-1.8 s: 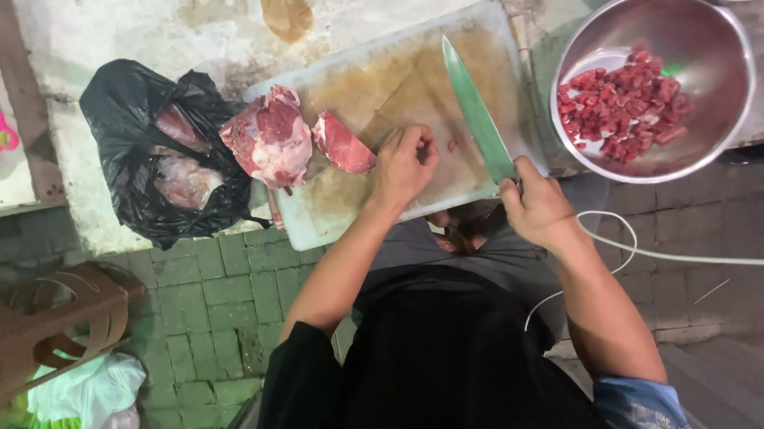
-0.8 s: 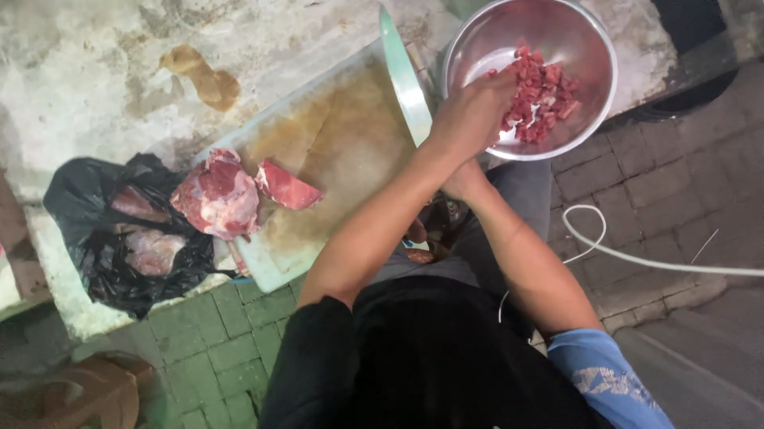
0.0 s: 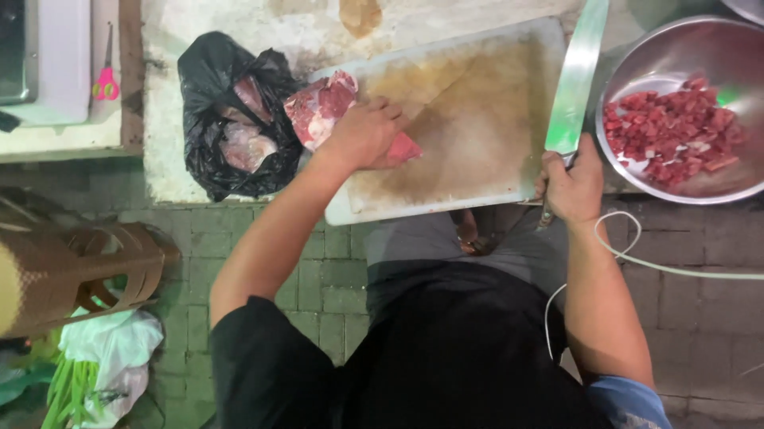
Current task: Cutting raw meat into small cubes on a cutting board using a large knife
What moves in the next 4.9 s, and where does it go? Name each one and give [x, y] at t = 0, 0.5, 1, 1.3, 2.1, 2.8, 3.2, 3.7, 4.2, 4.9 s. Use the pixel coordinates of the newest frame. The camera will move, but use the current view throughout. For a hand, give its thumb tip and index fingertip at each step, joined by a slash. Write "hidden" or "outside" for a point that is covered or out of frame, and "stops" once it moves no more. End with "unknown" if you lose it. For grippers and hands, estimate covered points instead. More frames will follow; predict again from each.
large kitchen knife: [571, 101] [573, 99] [551, 116] [536, 161] [520, 152] [526, 166] [507, 106] [526, 133] [523, 161] [493, 132]
small slab of raw meat: [394, 145] [496, 157] [504, 141] [504, 139] [503, 130] [496, 132] [500, 133] [499, 138] [501, 132] [493, 128]
left hand: [394, 163]/[402, 126] [486, 184]/[525, 129] [513, 168]/[510, 144] [516, 163]/[515, 139] [514, 144]/[515, 123] [508, 147]/[507, 125] [510, 156]/[508, 134] [511, 160]/[506, 142] [510, 153]/[507, 133] [508, 140]/[505, 123]
right hand: [550, 153]/[556, 153] [550, 151]/[557, 150] [559, 182]/[570, 185] [561, 217]/[569, 218] [550, 195]/[560, 194] [549, 211]/[562, 200] [529, 154]/[540, 154] [550, 188]/[560, 188] [553, 218]/[559, 215] [524, 180]/[533, 175]

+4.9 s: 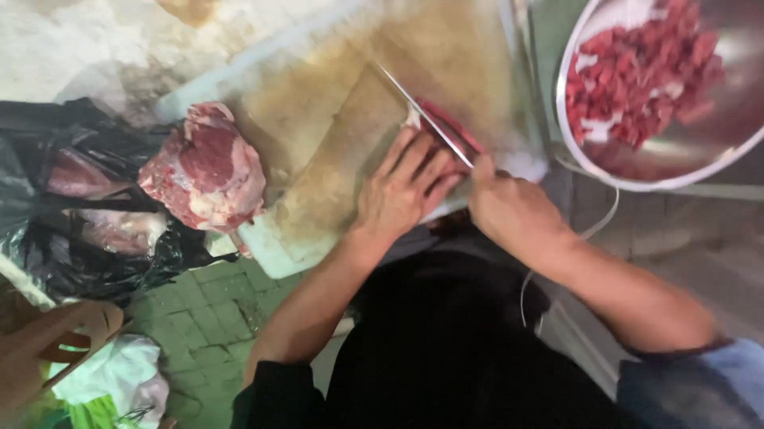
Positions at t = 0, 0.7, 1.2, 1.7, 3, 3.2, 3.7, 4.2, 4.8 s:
large kitchen knife: [433, 127] [486, 103] [486, 159] [483, 168] [454, 144] [470, 172] [431, 150] [464, 145] [518, 170]
small slab of raw meat: [434, 143] [442, 157] [442, 158] [437, 159] [382, 144] [371, 149] [374, 143] [260, 128] [265, 142]
thin strips of raw meat: [454, 129] [454, 129] [454, 129] [454, 129] [454, 129] [454, 129] [454, 129] [454, 129] [442, 147]
left hand: [459, 170]/[450, 145] [460, 191]/[452, 171] [459, 190]/[450, 176] [461, 192]/[450, 171] [410, 187]/[399, 179] [377, 172]/[373, 147] [379, 169]/[367, 143] [340, 154]/[303, 112] [431, 162]/[432, 150]
right hand: [483, 188]/[491, 176] [513, 176]/[521, 155] [516, 227]/[529, 213] [517, 234]/[528, 222] [495, 209]/[504, 197] [504, 235]/[514, 222] [471, 214]/[481, 201] [492, 222]/[492, 192] [523, 234]/[527, 233]

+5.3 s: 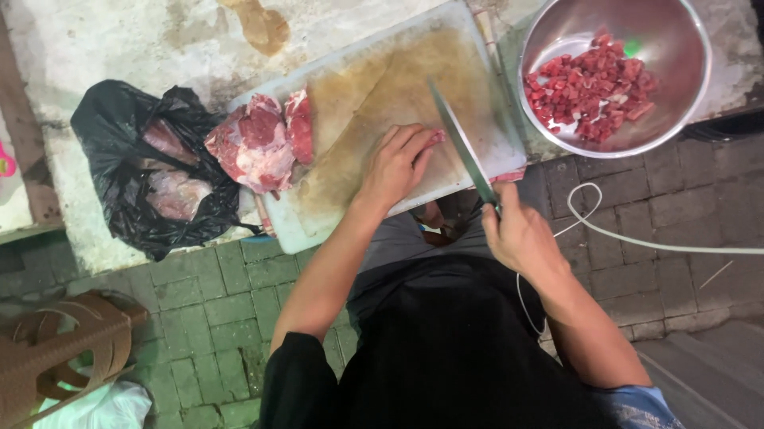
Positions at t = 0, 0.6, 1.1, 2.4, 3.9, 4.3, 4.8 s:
large kitchen knife: [468, 155] [456, 159] [436, 126] [428, 130] [464, 173] [436, 139] [431, 119]
thin strips of raw meat: [434, 138] [427, 122] [428, 124] hidden hidden hidden hidden
left hand: [431, 149]/[436, 136] [432, 139]/[436, 136] [435, 143]/[436, 139] [432, 147]/[429, 144] [435, 151]/[431, 146] [434, 151]/[431, 145] [434, 159]/[428, 153]
right hand: [489, 214]/[493, 196] [488, 221]/[492, 213] [465, 183]/[474, 177] [462, 192]/[468, 182] [503, 233]/[510, 228] [474, 198]/[478, 190] [466, 176]/[476, 173]

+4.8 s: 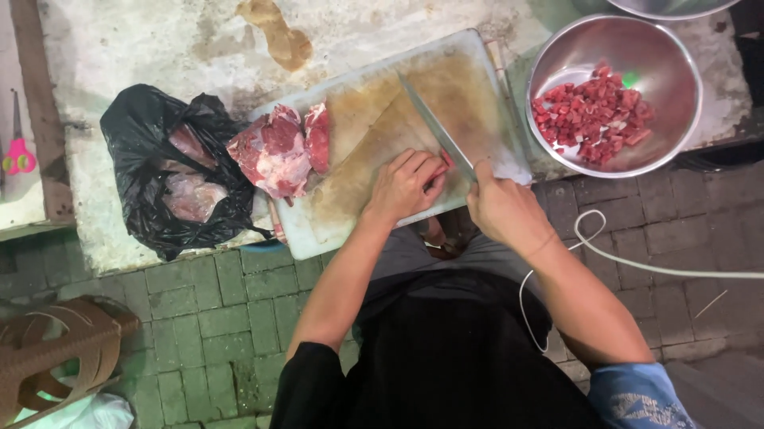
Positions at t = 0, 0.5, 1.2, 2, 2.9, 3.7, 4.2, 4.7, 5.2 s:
large kitchen knife: [443, 136] [474, 194] [431, 145] [454, 180] [420, 139] [443, 178] [421, 152] [429, 123] [434, 164]
left hand: [444, 173]/[439, 167] [443, 171]/[439, 168] [441, 168]/[440, 164] [438, 172]/[436, 172] [438, 175]/[436, 170] [431, 175]/[429, 174] [428, 169]/[427, 170] [436, 173]/[433, 169] [430, 171]/[430, 167]
right hand: [474, 190]/[484, 188] [516, 250]/[520, 246] [462, 199]/[468, 192] [494, 238]/[499, 231] [447, 184]/[457, 178] [485, 232]/[488, 225] [463, 208]/[467, 209] [461, 173]/[473, 170] [473, 214]/[479, 206]

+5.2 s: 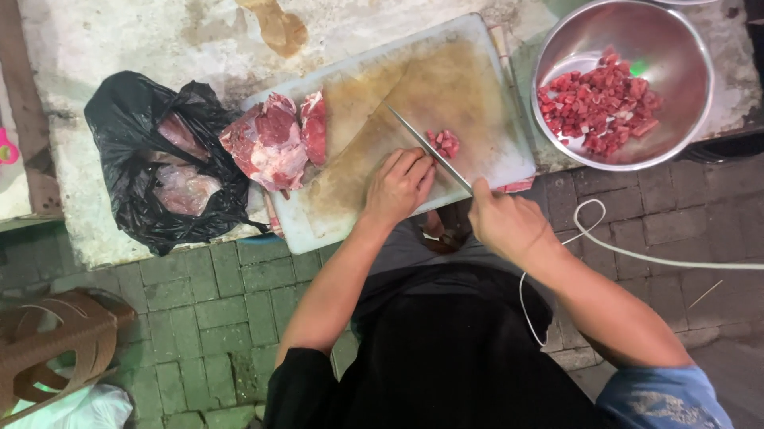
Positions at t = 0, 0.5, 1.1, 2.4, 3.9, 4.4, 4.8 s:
large kitchen knife: [437, 157] [439, 158] [431, 111] [410, 120] [443, 131] [443, 168] [430, 152]
right hand: [477, 209]/[483, 200] [478, 211]/[483, 206] [461, 165]/[472, 162] [443, 174]/[452, 165] [471, 186]/[485, 180] [483, 223]/[490, 217] [461, 207]/[469, 194]

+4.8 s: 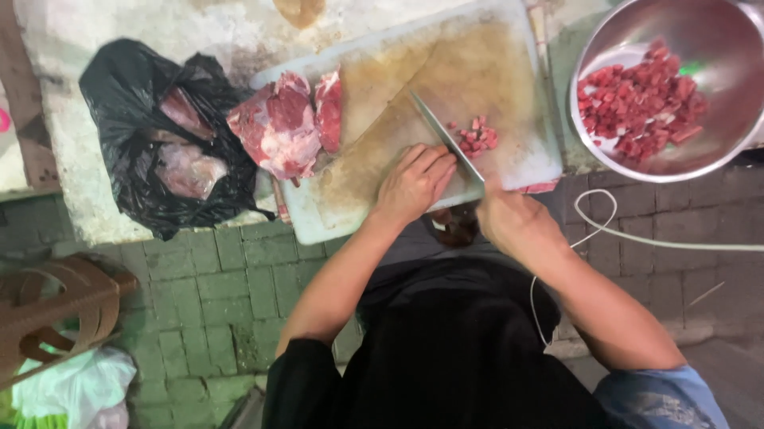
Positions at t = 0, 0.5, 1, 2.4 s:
large kitchen knife: [455, 148] [454, 133] [468, 175] [499, 168]
small pile of diced meat: [475, 138] [475, 138] [475, 138] [505, 154]
left hand: [456, 165]/[455, 161] [454, 170]/[451, 165] [451, 166]/[449, 165] [505, 190]/[512, 156]
right hand: [483, 210]/[492, 196] [486, 193]/[497, 187] [511, 239]/[519, 232] [524, 214]/[547, 208]

